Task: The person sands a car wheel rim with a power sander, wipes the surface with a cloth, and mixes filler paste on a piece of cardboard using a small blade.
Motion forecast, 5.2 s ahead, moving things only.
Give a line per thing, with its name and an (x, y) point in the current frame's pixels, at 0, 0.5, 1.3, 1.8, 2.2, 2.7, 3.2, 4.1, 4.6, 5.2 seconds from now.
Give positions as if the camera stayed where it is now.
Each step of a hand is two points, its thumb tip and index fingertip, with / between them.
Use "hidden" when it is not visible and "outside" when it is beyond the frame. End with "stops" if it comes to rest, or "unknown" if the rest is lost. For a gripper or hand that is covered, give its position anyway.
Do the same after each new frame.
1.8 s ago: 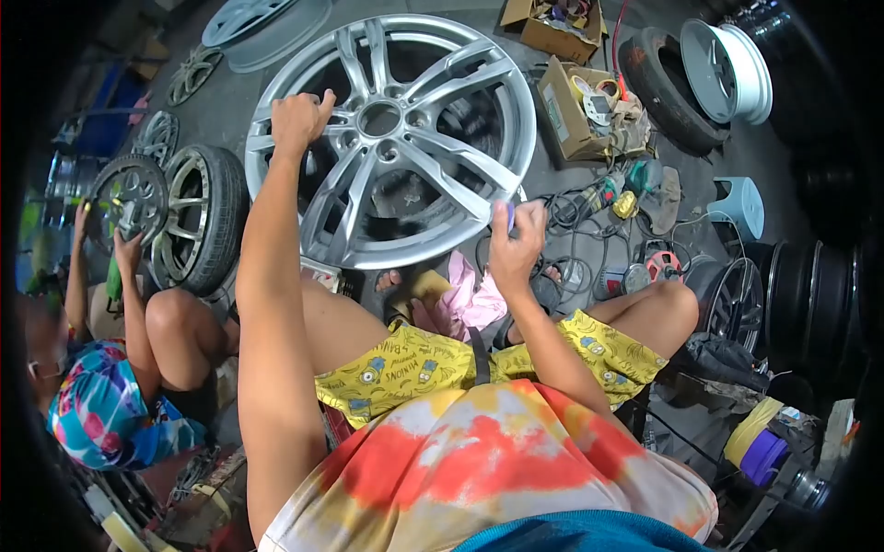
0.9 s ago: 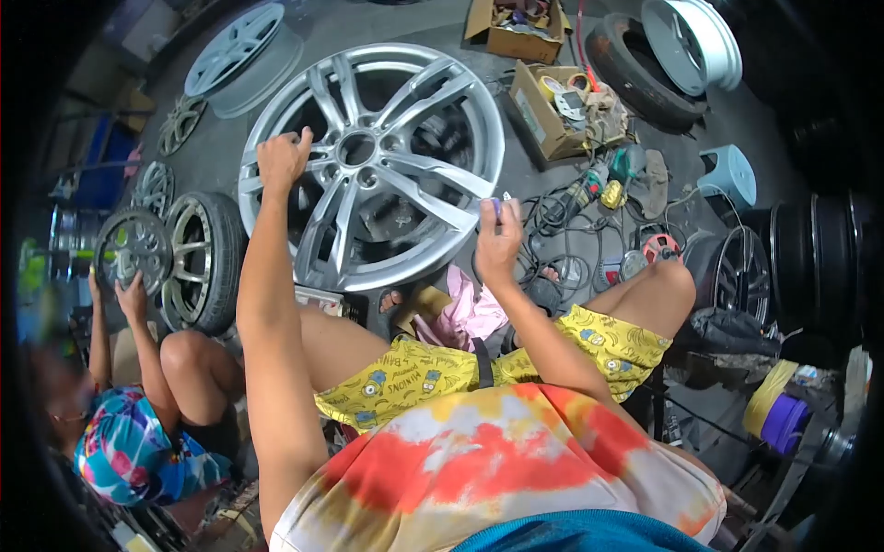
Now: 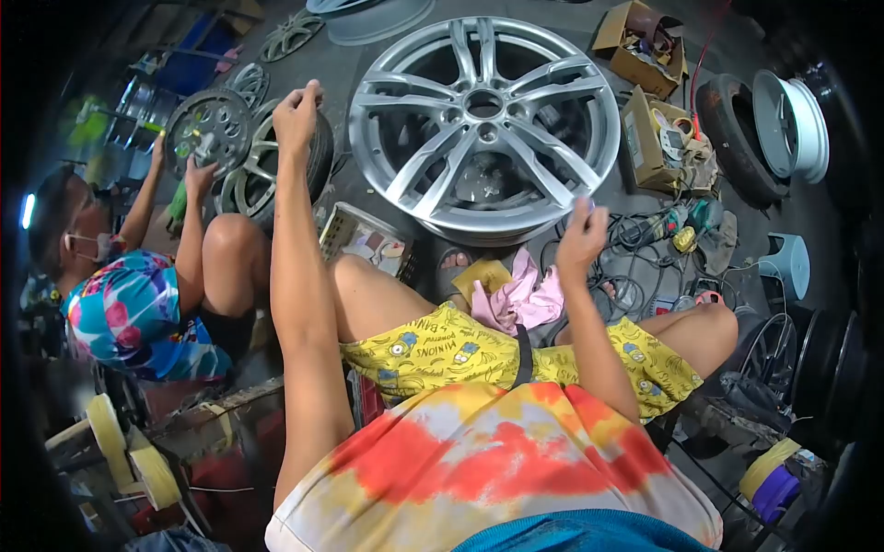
small purple sandpaper piece: (590, 206) (582, 213) (567, 223) (609, 232) hidden hidden hidden hidden hidden hidden
pink cloth: (519, 297) (519, 297) (519, 297) (519, 297) (515, 298) (577, 263) (584, 181) (554, 261) (512, 287) (511, 293)
left hand: (316, 79)/(323, 90) (315, 91)/(323, 102) (529, 143)/(515, 120) (573, 208)/(587, 122) (578, 214)/(594, 126) (535, 130)/(512, 86) (484, 114)/(460, 102) (499, 142)/(476, 128) (507, 147)/(480, 137) (416, 65)/(390, 60)
right hand: (579, 199)/(581, 217) (572, 205)/(573, 224) (562, 209)/(562, 227) (600, 217)/(607, 227) (522, 309)/(523, 292) (623, 234)/(611, 225) (601, 170)/(616, 175) (521, 251)/(525, 236) (524, 316)/(532, 315) (517, 299)/(521, 297)

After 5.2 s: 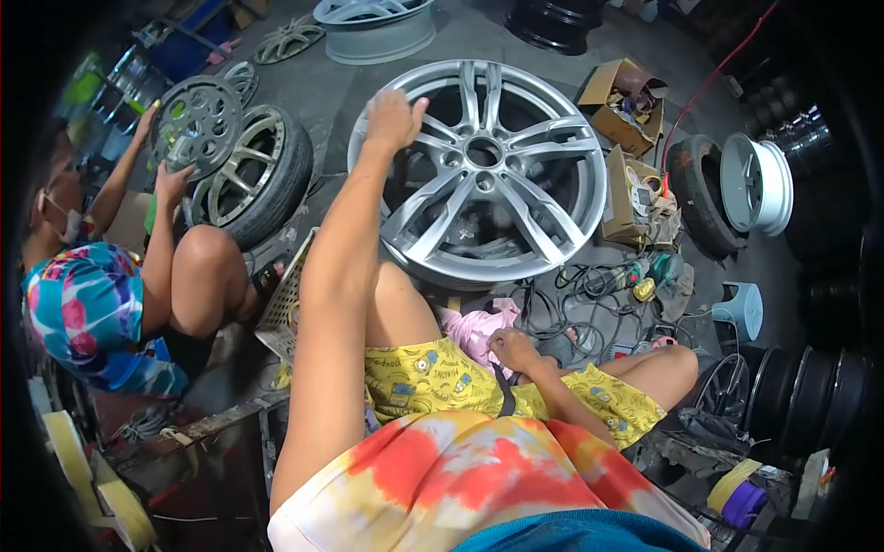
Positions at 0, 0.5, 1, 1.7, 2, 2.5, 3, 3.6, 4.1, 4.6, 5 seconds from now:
left hand: (428, 100)/(400, 89) (490, 109)/(482, 100) (534, 122)/(521, 123) (563, 148)/(546, 149) (564, 154)/(548, 157) (555, 148)/(538, 153) (552, 149)/(535, 155) (551, 149)/(534, 153) (555, 131)/(538, 131) (291, 286)/(289, 292) (328, 400)/(322, 404)
right hand: (489, 341)/(492, 340) (708, 312)/(703, 311) (575, 405)/(572, 408) (633, 364)/(660, 350) (630, 366)/(656, 343) (633, 363)/(663, 343) (633, 361)/(662, 352) (598, 364)/(629, 359) (593, 372)/(609, 367) (582, 358)/(591, 351) (586, 352)/(591, 346)

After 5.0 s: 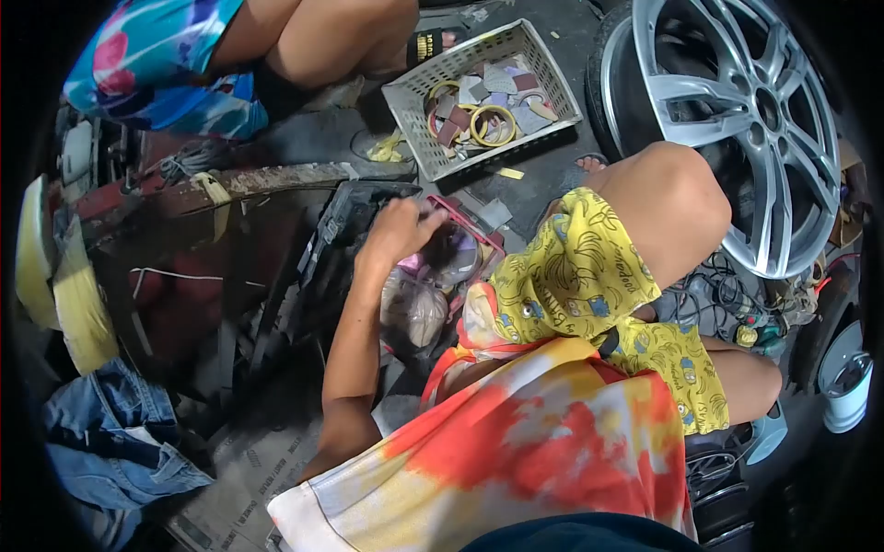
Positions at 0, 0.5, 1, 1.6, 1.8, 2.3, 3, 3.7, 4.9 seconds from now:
small blade with yellow taped handle: (511, 172) (511, 172) (499, 169) (523, 174) (533, 177) (568, 186) hidden hidden hidden
left hand: (443, 210)/(430, 208) (480, 229)/(469, 234) (524, 179)/(522, 165) (554, 191)/(551, 181) (570, 201)/(566, 189) (471, 221)/(464, 223) (455, 233)/(454, 231) (451, 216)/(445, 213) (421, 190)/(443, 180)
right hand: (682, 340)/(687, 339) (697, 340)/(696, 340) (781, 414)/(776, 406) (628, 240)/(626, 234) (586, 210)/(584, 204) (547, 187)/(529, 213) (536, 198)/(521, 212) (551, 199)/(536, 205) (568, 202)/(557, 198)

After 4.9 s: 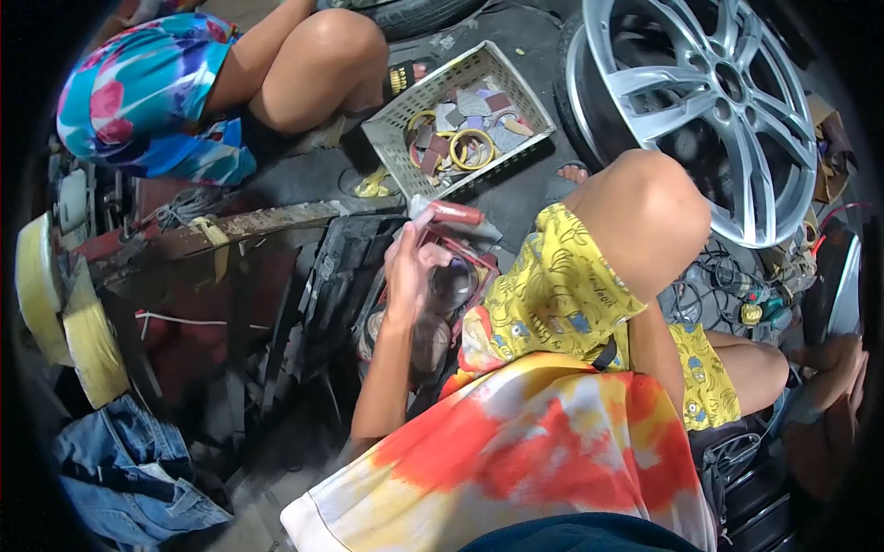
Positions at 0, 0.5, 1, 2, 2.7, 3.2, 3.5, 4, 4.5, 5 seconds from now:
red hardener tube: (450, 213) (547, 186) (598, 208) (678, 251) stops
yellow-brown cardboard mixing piece: (488, 232) hidden hidden (750, 339) (704, 288) (681, 277) (663, 278) (672, 279) (628, 248) (633, 263)
small yellow-brown cardboard scrap: hidden hidden hidden hidden hidden hidden hidden hidden (713, 286) (728, 301)
left hand: (407, 219)/(428, 208) (512, 183)/(533, 183) (500, 218)/(492, 210) (742, 324)/(746, 308) (714, 277)/(704, 278) (687, 260)/(676, 251) (674, 259)/(666, 255) (684, 261)/(678, 266) (645, 234)/(636, 229) (646, 251)/(641, 246)
right hand: (551, 212)/(540, 210) (593, 213)/(589, 204) (625, 228)/(624, 220) (760, 269)/(752, 266) (697, 287)/(695, 278) (694, 283)/(689, 269) (678, 276)/(676, 275) (686, 267)/(684, 267) (721, 280)/(717, 288) (776, 340)/(781, 332)

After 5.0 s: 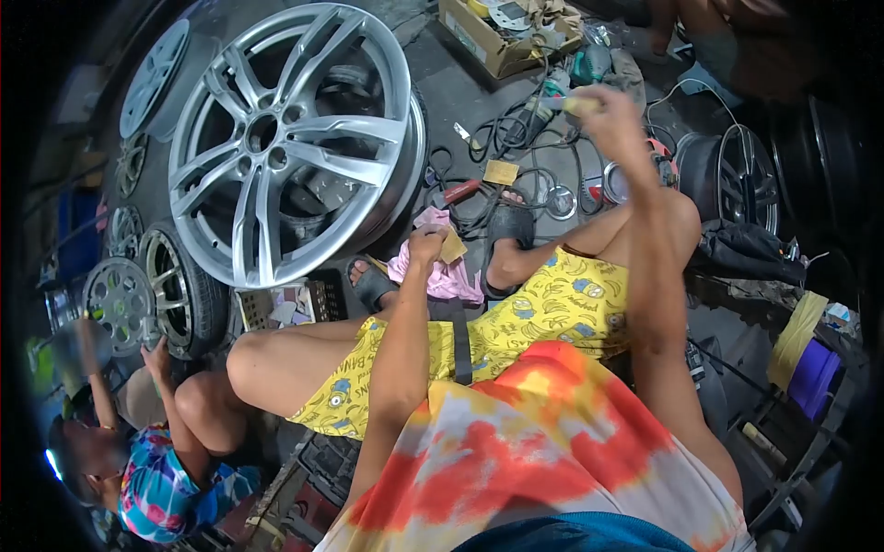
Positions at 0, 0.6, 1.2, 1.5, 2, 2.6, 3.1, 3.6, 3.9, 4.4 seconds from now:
small blade with yellow taped handle: (569, 105) (650, 189) (634, 182) (632, 179) hidden hidden (640, 181) (689, 137) (648, 8) (424, 56)
yellow-brown cardboard mixing piece: (452, 247) (439, 252) (431, 252) (432, 252) (433, 258) (432, 261) (438, 245) (422, 101) (356, 38) (349, 65)
left hand: (447, 227)/(444, 227) (435, 249)/(432, 243) (431, 245)/(429, 234) (427, 248)/(427, 238) (426, 250)/(427, 243) (428, 251)/(427, 246) (428, 245)/(432, 232) (405, 98)/(384, 102) (351, 40)/(351, 30) (324, 67)/(338, 63)
right hand: (579, 103)/(574, 91) (642, 182)/(644, 183) (630, 177)/(631, 178) (633, 174)/(634, 174) (641, 177)/(636, 175) (623, 177)/(622, 173) (646, 177)/(645, 174) (708, 151)/(700, 143) (688, 27)/(667, 5) (459, 34)/(436, 33)

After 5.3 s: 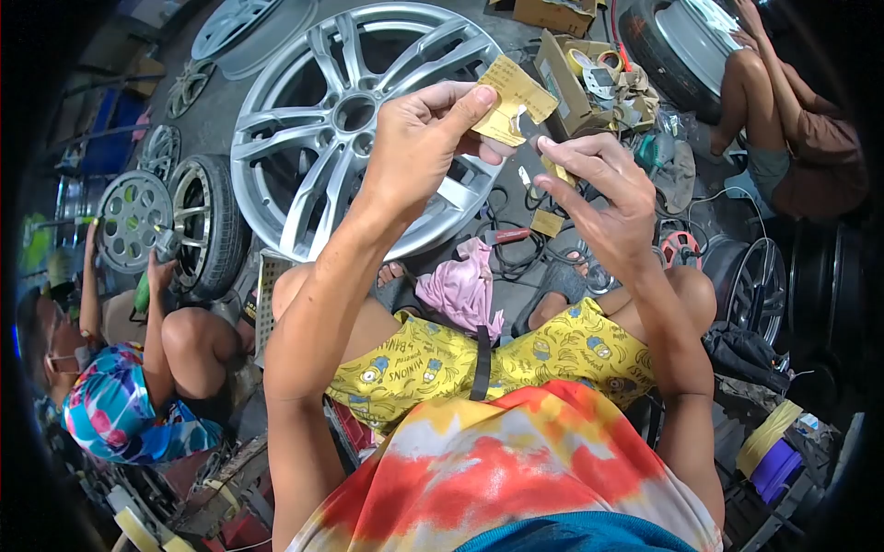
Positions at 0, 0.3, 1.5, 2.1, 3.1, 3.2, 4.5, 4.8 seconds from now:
small blade with yellow taped handle: (548, 159) (530, 145) (551, 154) (542, 144) (539, 162) (538, 164) (582, 168) (529, 224)
yellow-brown cardboard mixing piece: (512, 101) (505, 102) (523, 123) (520, 106) (510, 113) (510, 115) (470, 106) (416, 95)
left hand: (496, 89)/(506, 98) (488, 88)/(496, 96) (512, 110)/(514, 103) (501, 93)/(512, 103) (501, 98)/(501, 96) (500, 99)/(503, 99) (452, 90)/(454, 86) (403, 73)/(406, 67)
right hand: (548, 176)/(542, 138) (554, 173)/(542, 144) (569, 162)/(553, 143) (559, 165)/(558, 145) (559, 176)/(555, 157) (556, 181)/(548, 162) (589, 183)/(590, 176) (530, 229)/(536, 217)

